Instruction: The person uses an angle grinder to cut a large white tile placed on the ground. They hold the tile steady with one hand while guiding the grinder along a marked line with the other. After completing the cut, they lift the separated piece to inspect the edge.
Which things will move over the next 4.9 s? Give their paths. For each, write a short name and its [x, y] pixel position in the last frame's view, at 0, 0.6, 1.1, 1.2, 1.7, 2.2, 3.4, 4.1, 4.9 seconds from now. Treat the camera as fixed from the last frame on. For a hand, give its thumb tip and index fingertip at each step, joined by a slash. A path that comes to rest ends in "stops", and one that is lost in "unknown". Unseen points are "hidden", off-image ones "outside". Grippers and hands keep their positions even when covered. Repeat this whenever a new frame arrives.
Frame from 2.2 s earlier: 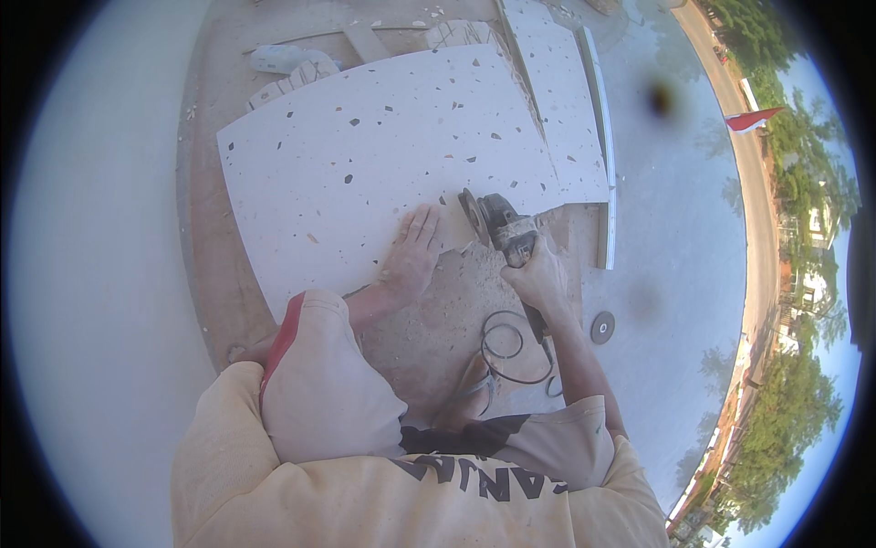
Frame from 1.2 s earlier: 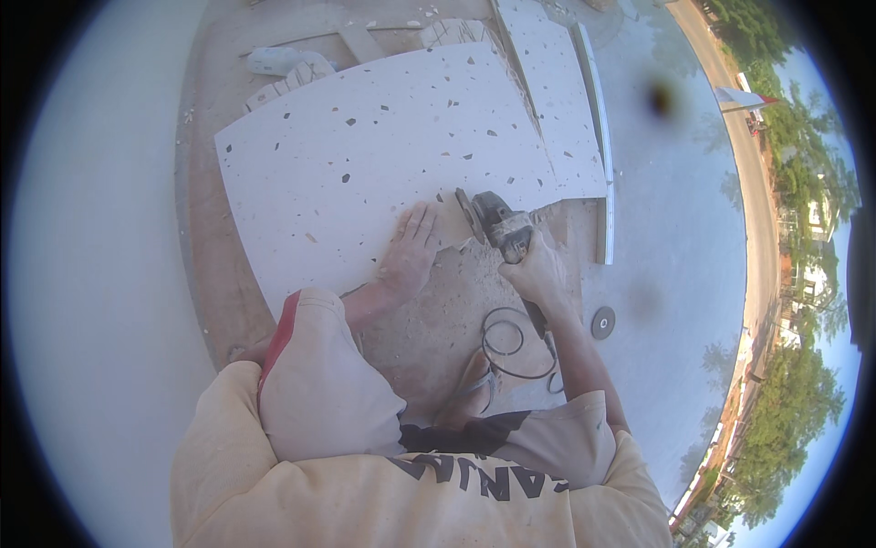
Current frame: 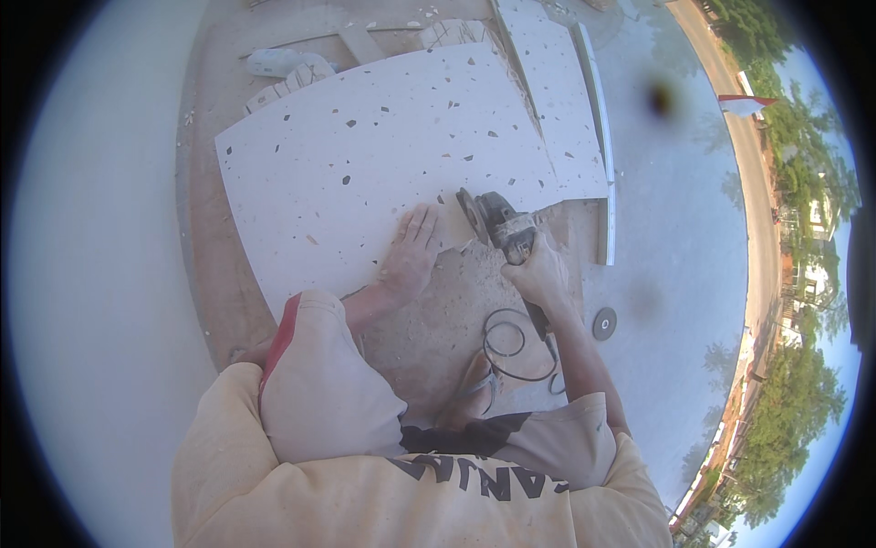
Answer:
corded angle grinder: [511, 229] [510, 229] [510, 230] [511, 228] [516, 233] [581, 268] [525, 89] [512, 74] [511, 76]
large white speckled tile: [381, 164] [381, 164] [381, 164] [381, 164] [381, 164] [381, 164] [367, 41] [359, 40] [360, 40]
left hand: [431, 249]/[436, 217] [431, 250]/[436, 216] [431, 250]/[437, 217] [431, 249]/[437, 218] [424, 251]/[434, 219] [421, 255]/[432, 229] [369, 9]/outside stops
right hand: [509, 268]/[533, 242] [508, 267]/[533, 241] [509, 269]/[532, 244] [509, 268]/[531, 244] [510, 271]/[535, 243] [559, 301]/[575, 274] [506, 136]/[535, 106] [491, 121]/[524, 96] [491, 124]/[519, 96]

